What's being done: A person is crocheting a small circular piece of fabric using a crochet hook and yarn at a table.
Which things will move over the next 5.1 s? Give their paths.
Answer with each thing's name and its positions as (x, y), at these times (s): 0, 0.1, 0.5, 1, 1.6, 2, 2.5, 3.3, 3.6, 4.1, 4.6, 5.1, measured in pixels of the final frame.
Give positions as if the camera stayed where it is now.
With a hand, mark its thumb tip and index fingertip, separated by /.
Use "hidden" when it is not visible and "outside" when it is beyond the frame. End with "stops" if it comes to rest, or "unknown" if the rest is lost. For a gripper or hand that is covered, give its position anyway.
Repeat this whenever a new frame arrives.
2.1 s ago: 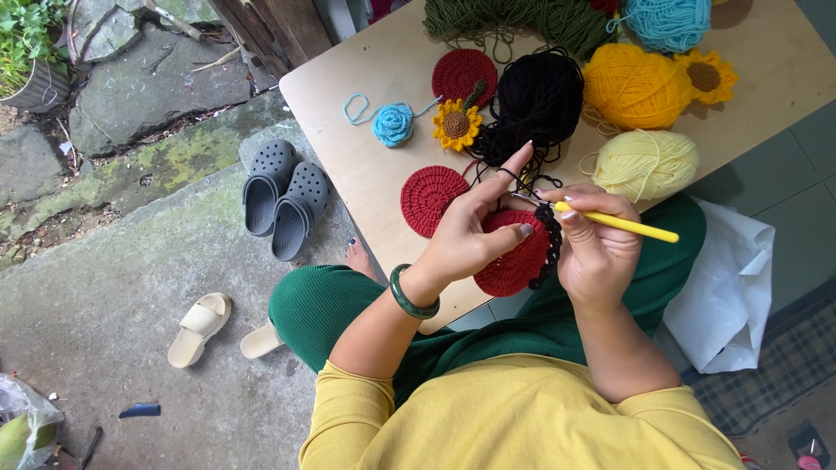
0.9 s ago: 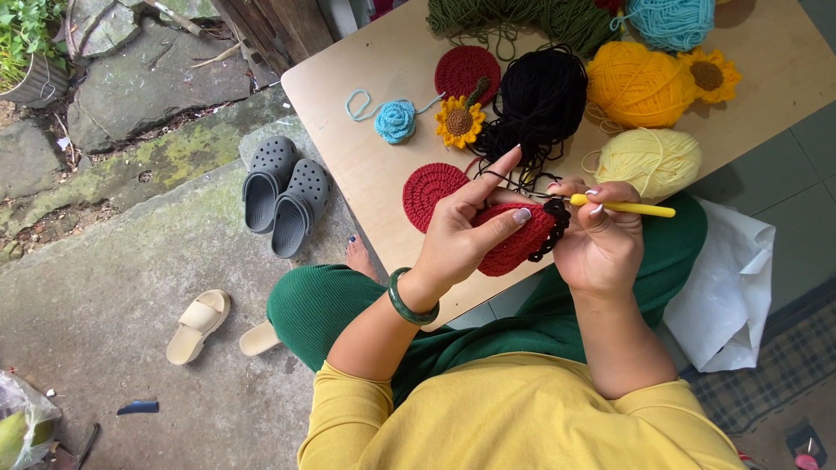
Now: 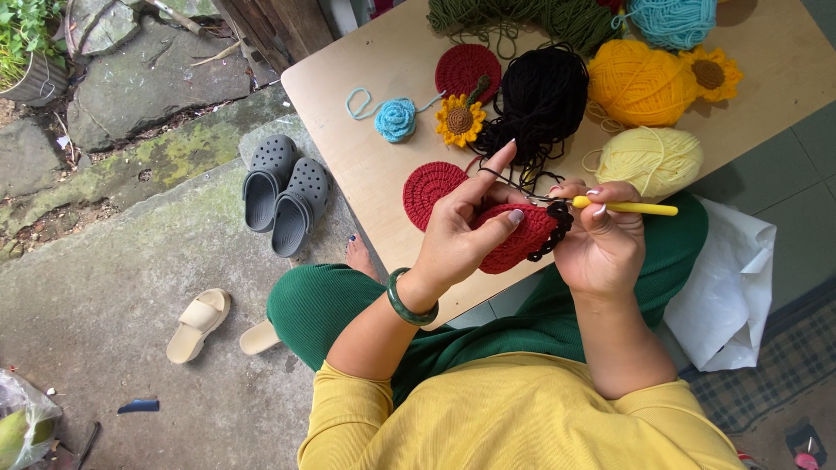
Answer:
yellow crochet hook: (610, 206) (610, 206) (626, 219) (622, 242) (610, 252) (625, 227) (600, 244) (595, 276) (631, 260) (640, 226) (637, 217) (595, 218)
red crochet circle with black edging: (522, 236) (522, 236) (512, 233) (514, 231) (516, 225) (517, 230) (518, 222) (532, 254) (536, 268) (517, 234) (519, 229) (516, 260)
left hand: (517, 216)/(510, 146) (518, 217)/(509, 145) (516, 218)/(504, 144) (516, 217)/(503, 145) (520, 215)/(506, 147) (518, 215)/(502, 140) (522, 211)/(505, 141) (547, 242)/(501, 142) (539, 251)/(519, 150) (525, 235)/(505, 137) (522, 226)/(506, 135) (542, 222)/(531, 148)
right hand: (598, 209)/(596, 204) (596, 209)/(594, 204) (594, 215)/(591, 218) (573, 229)/(570, 232) (565, 235)/(566, 234) (577, 213)/(575, 216) (554, 223)/(560, 218) (552, 249)/(565, 250) (585, 261)/(589, 247) (616, 223)/(602, 221) (615, 217)/(606, 214) (576, 217)/(573, 209)

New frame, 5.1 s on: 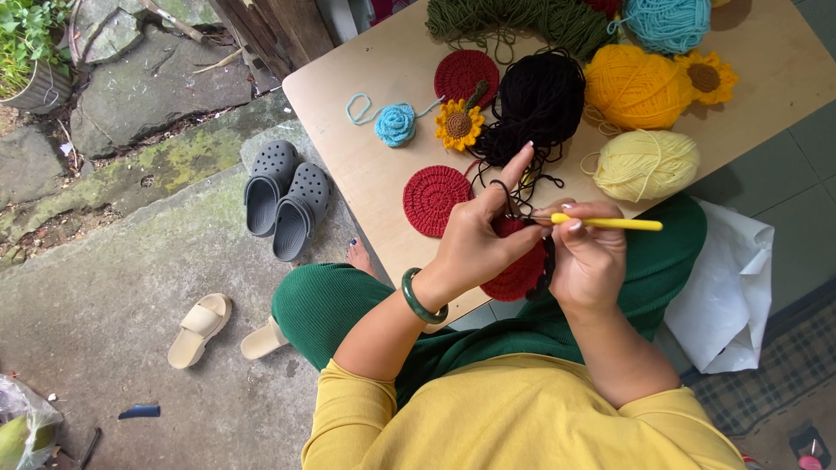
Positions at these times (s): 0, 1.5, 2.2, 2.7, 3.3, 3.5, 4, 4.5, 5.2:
yellow crochet hook: (593, 221) (528, 127) (464, 111) (456, 111) (450, 103) (398, 91) (425, 90) (457, 97) (479, 105)
red crochet circle with black edging: (515, 262) (517, 208) (505, 201) (500, 202) (491, 196) (463, 167) (487, 174) (504, 186) (507, 189)
left hand: (540, 225)/(528, 152) (499, 171)/(498, 178) (464, 161)/(469, 167) (457, 163)/(463, 168) (446, 158)/(453, 163) (410, 153)/(424, 158) (435, 146)/(445, 155) (448, 153)/(460, 167) (469, 163)/(472, 176)
right hand: (574, 220)/(571, 212) (512, 193)/(521, 178) (529, 192)/(541, 199) (521, 201)/(536, 210) (515, 201)/(529, 189) (504, 211)/(539, 168) (506, 213)/(513, 173) (509, 206)/(504, 205) (525, 202)/(520, 201)

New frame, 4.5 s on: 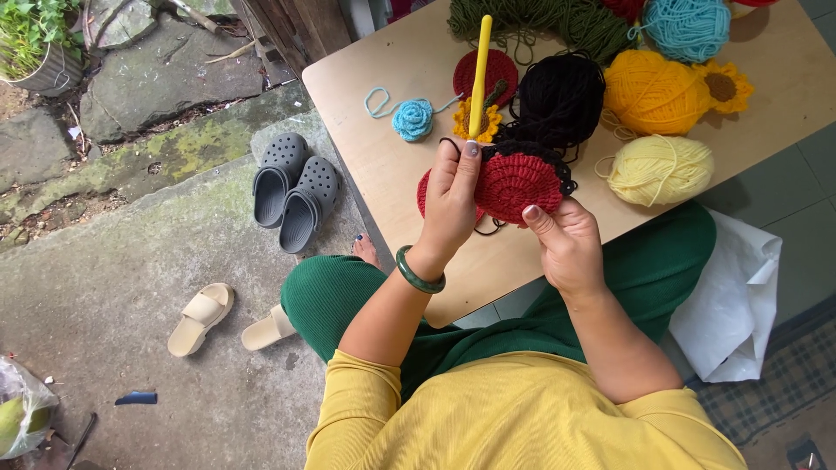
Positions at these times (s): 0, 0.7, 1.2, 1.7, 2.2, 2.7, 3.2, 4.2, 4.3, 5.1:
yellow crochet hook: (478, 94) (502, 102) (595, 177) (610, 223) (624, 234) (614, 238) (620, 226) (619, 197) (624, 197) (591, 262)
red crochet circle with black edging: (520, 184) (523, 187) (520, 236) (519, 240) (515, 239) (516, 249) (528, 230) (525, 246) stops
left hand: (467, 149)/(477, 164) (489, 159)/(490, 173) (535, 225)/(542, 188) (543, 233)/(546, 170) (538, 234)/(540, 172) (540, 236)/(503, 117) (548, 237)/(503, 115) (519, 228)/(524, 206) (519, 231)/(523, 226) (556, 216)/(542, 141)
right hand: (524, 205)/(519, 204) (539, 201)/(534, 201) (580, 191)/(574, 179) (582, 222)/(581, 217) (598, 228)/(593, 223) (577, 229)/(576, 223) (599, 224)/(596, 216) (607, 203)/(598, 196) (613, 202)/(604, 195) (562, 241)/(555, 238)

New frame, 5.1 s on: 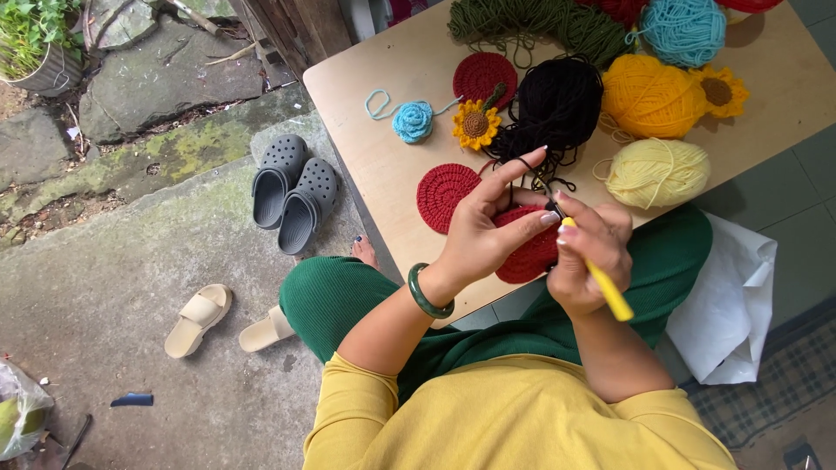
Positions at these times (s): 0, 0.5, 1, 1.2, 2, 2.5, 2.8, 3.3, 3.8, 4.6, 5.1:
yellow crochet hook: (590, 261) (615, 245) (633, 248) (644, 232) (624, 234) (647, 220) (638, 214) (627, 215) (625, 208) (633, 221) (634, 223)
red crochet circle with black edging: (526, 244) (521, 256) (504, 266) (502, 269) (534, 243) (538, 249) (530, 240) stops
left hand: (556, 215)/(542, 141) (546, 231)/(527, 145) (534, 245)/(537, 156) (535, 249)/(545, 161) (540, 224)/(528, 139) (552, 238)/(541, 148) (540, 226)/(529, 143) (545, 224)/(525, 142) (541, 222)/(516, 135) (547, 235)/(516, 144) (544, 238)/(511, 144)
right hand: (562, 240)/(555, 238) (591, 247)/(587, 250) (608, 253)/(604, 258) (628, 240)/(617, 238) (598, 222)/(588, 221) (637, 225)/(629, 224) (635, 217)/(625, 214) (623, 218)/(612, 213) (621, 209)/(609, 204) (626, 226)/(609, 220) (627, 227)/(607, 219)

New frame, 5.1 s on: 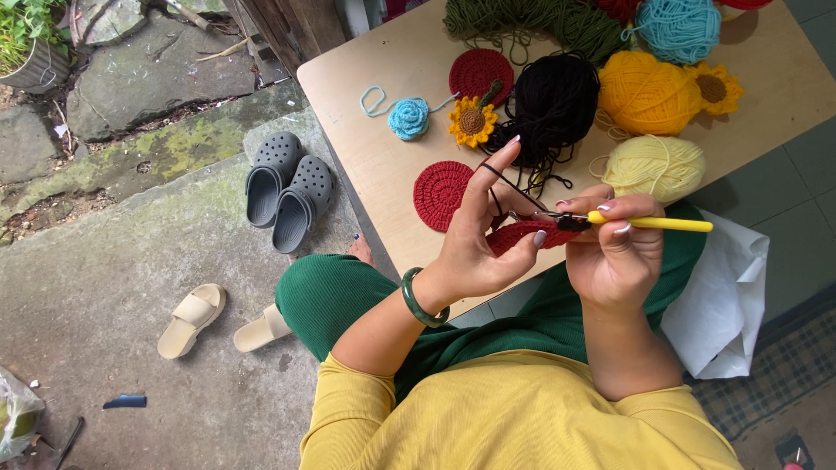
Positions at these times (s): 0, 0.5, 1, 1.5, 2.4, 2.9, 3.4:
yellow crochet hook: (632, 221) (630, 222) (630, 222) (639, 221) (624, 273) (601, 276) (634, 281)
red crochet circle with black edging: (534, 235) (533, 235) (531, 236) (538, 232) (522, 234) (527, 238) (535, 267)
left hand: (543, 236)/(511, 141) (542, 234)/(508, 140) (536, 234)/(506, 141) (537, 232)/(510, 132) (524, 226)/(507, 146) (552, 237)/(497, 154) (539, 248)/(534, 148)
right hand: (625, 225)/(606, 217) (623, 226)/(602, 219) (624, 225)/(603, 218) (634, 224)/(614, 217) (591, 258)/(582, 253) (563, 257)/(563, 249) (606, 272)/(602, 269)

